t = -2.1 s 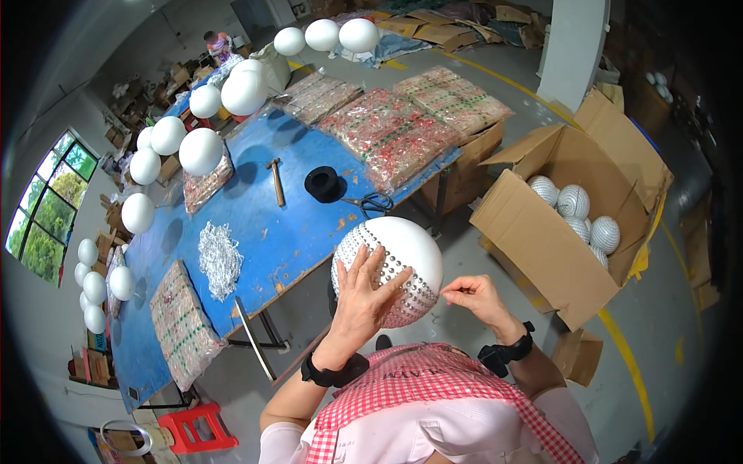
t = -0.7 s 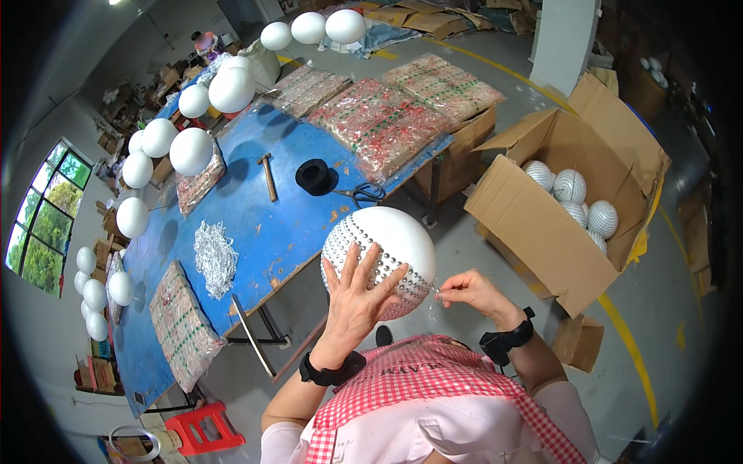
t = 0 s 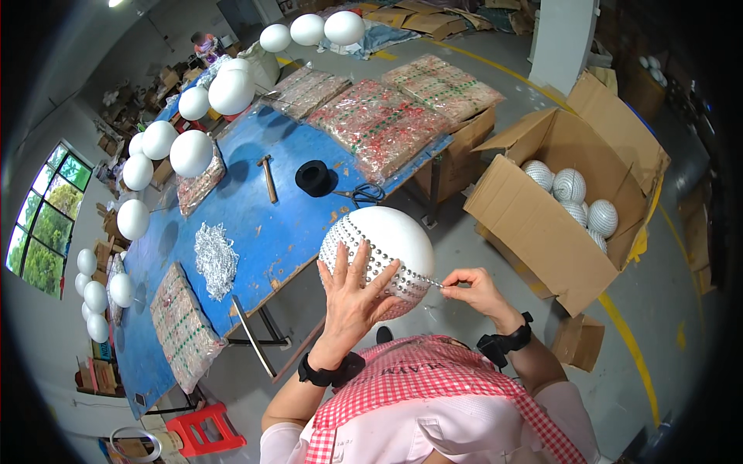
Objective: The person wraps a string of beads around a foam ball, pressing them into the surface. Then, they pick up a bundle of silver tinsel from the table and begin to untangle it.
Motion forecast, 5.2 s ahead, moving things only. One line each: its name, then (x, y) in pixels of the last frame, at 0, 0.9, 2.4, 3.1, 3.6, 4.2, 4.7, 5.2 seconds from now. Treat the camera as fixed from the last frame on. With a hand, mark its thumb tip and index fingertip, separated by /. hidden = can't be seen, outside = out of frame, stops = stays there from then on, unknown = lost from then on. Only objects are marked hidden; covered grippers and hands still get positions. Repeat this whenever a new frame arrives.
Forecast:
string of silver beads: (427, 280) (425, 287) (425, 286) (416, 281) (421, 278) (418, 283) (421, 283) (419, 298)
left hand: (397, 302)/(397, 266) (390, 298)/(405, 273) (368, 291)/(394, 272) (368, 282)/(370, 253) (372, 288)/(383, 262) (381, 298)/(399, 278) (391, 306)/(409, 284) (399, 305)/(410, 285)
right hand: (444, 292)/(443, 289) (442, 291)/(439, 292) (445, 297)/(441, 299) (428, 292)/(428, 295) (438, 289)/(434, 293) (435, 292)/(435, 290) (440, 277)/(431, 285) (428, 300)/(426, 304)

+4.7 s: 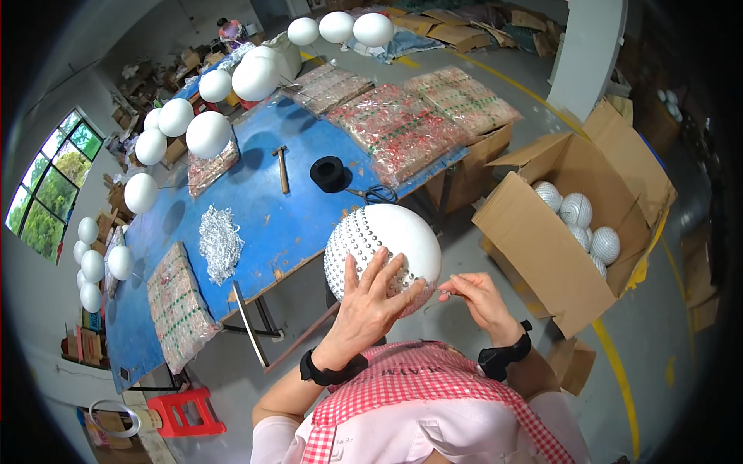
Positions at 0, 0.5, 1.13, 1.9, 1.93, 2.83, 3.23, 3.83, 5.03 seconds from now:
string of silver beads: (432, 287) (427, 302) (432, 289) (433, 283) (433, 283) (433, 282) (431, 283) (429, 279) (425, 284)
left hand: (401, 306)/(422, 286) (409, 306)/(423, 287) (404, 304)/(422, 285) (398, 301)/(418, 279) (398, 301)/(418, 279) (399, 303)/(418, 278) (393, 302)/(417, 278) (398, 297)/(416, 272) (383, 292)/(403, 266)
right hand: (450, 283)/(441, 290) (436, 304)/(434, 308) (443, 299)/(439, 297) (450, 288)/(443, 291) (449, 288)/(443, 291) (452, 281)/(443, 281) (445, 288)/(441, 286) (443, 288)/(445, 287) (437, 293)/(435, 293)

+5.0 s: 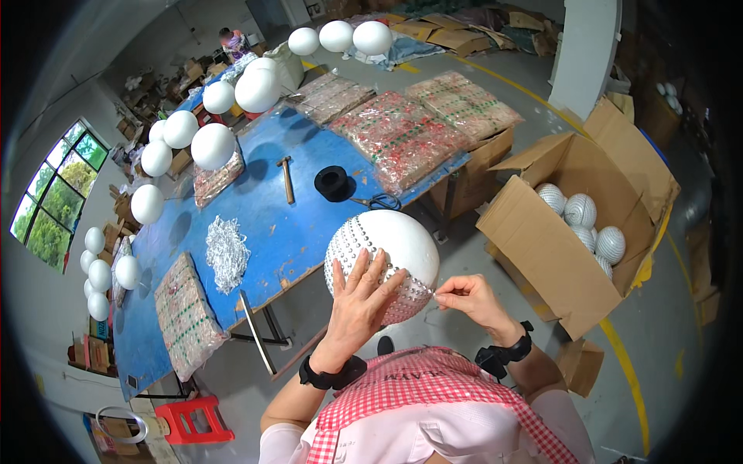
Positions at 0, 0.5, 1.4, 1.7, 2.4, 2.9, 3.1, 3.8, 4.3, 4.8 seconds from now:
string of silver beads: (426, 290) (427, 284) (425, 277) (424, 278) (421, 272) (419, 271) (419, 271) (423, 273) (426, 277) (428, 278)
left hand: (385, 299)/(403, 273) (385, 296)/(385, 267) (368, 285)/(347, 250) (372, 288)/(343, 244) (351, 266)/(330, 235) (351, 268)/(334, 239) (350, 269)/(337, 240) (355, 273)/(336, 240) (348, 271)/(336, 241) (352, 270)/(343, 242)
right hand: (437, 299)/(436, 299) (439, 289)/(441, 289) (439, 283)/(440, 283) (436, 283)/(437, 284) (431, 280)/(433, 279) (428, 278)/(429, 277) (428, 277)/(429, 277) (433, 282)/(433, 282) stops

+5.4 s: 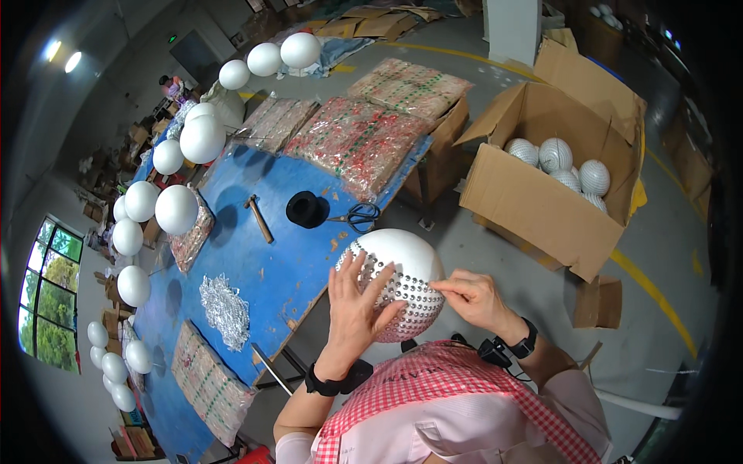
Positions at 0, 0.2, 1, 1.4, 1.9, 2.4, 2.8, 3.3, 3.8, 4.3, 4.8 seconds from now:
left hand: (400, 304)/(384, 264) (404, 302)/(402, 273) (413, 301)/(406, 264) (416, 302)/(418, 276) (406, 297)/(413, 273) (408, 299)/(424, 280) (409, 299)/(425, 281) (404, 300)/(425, 280) (399, 300)/(427, 279) (418, 300)/(430, 278) (418, 301)/(430, 280)

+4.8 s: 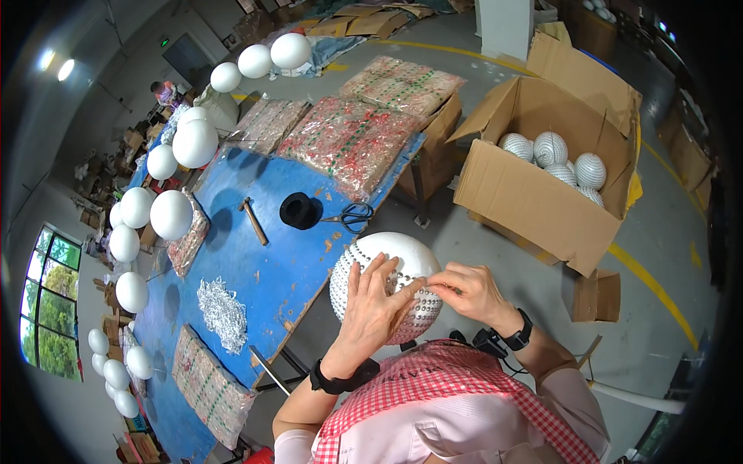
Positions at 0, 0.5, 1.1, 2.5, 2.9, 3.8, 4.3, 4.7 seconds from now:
string of silver beads: (425, 283) (433, 279) (440, 285) (435, 293) stops
left hand: (411, 302)/(423, 281) (406, 304)/(420, 279) (411, 309)/(416, 283) (387, 303)/(407, 279) (405, 310)/(414, 281) (398, 308)/(401, 275) (405, 310)/(411, 282) (404, 312)/(413, 282)
right hand: (436, 288)/(433, 281) (440, 278)/(446, 281) (459, 292)/(457, 298) (448, 304)/(449, 309) (446, 304)/(449, 294) (443, 299)/(443, 312) (443, 293)/(447, 308) (448, 292)/(450, 294)

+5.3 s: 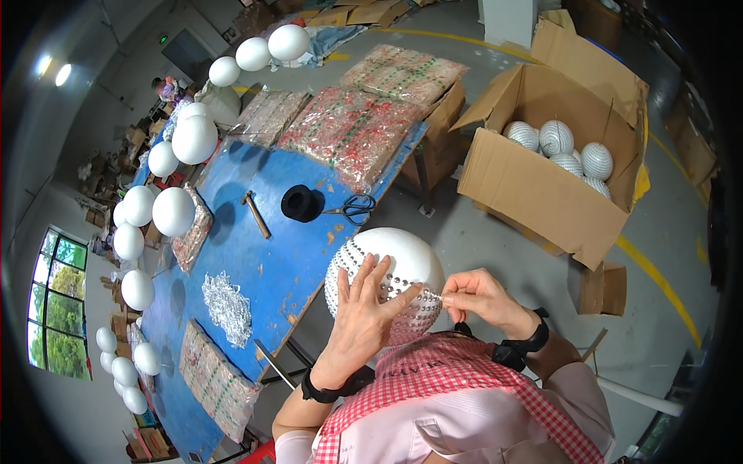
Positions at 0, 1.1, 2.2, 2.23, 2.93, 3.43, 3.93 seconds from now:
string of silver beads: (432, 293) (427, 292) (423, 286) (423, 286) (432, 286) (424, 284) (420, 277)
left hand: (387, 317)/(419, 288) (403, 309)/(414, 285) (401, 308)/(410, 288) (400, 308)/(410, 287) (394, 314)/(402, 287) (391, 310)/(402, 283) (385, 301)/(389, 269)
right hand: (445, 300)/(446, 310) (435, 298)/(442, 308) (432, 289)/(441, 297) (432, 289)/(440, 297) (443, 289)/(446, 284) (435, 288)/(437, 299) (431, 280)/(438, 290)

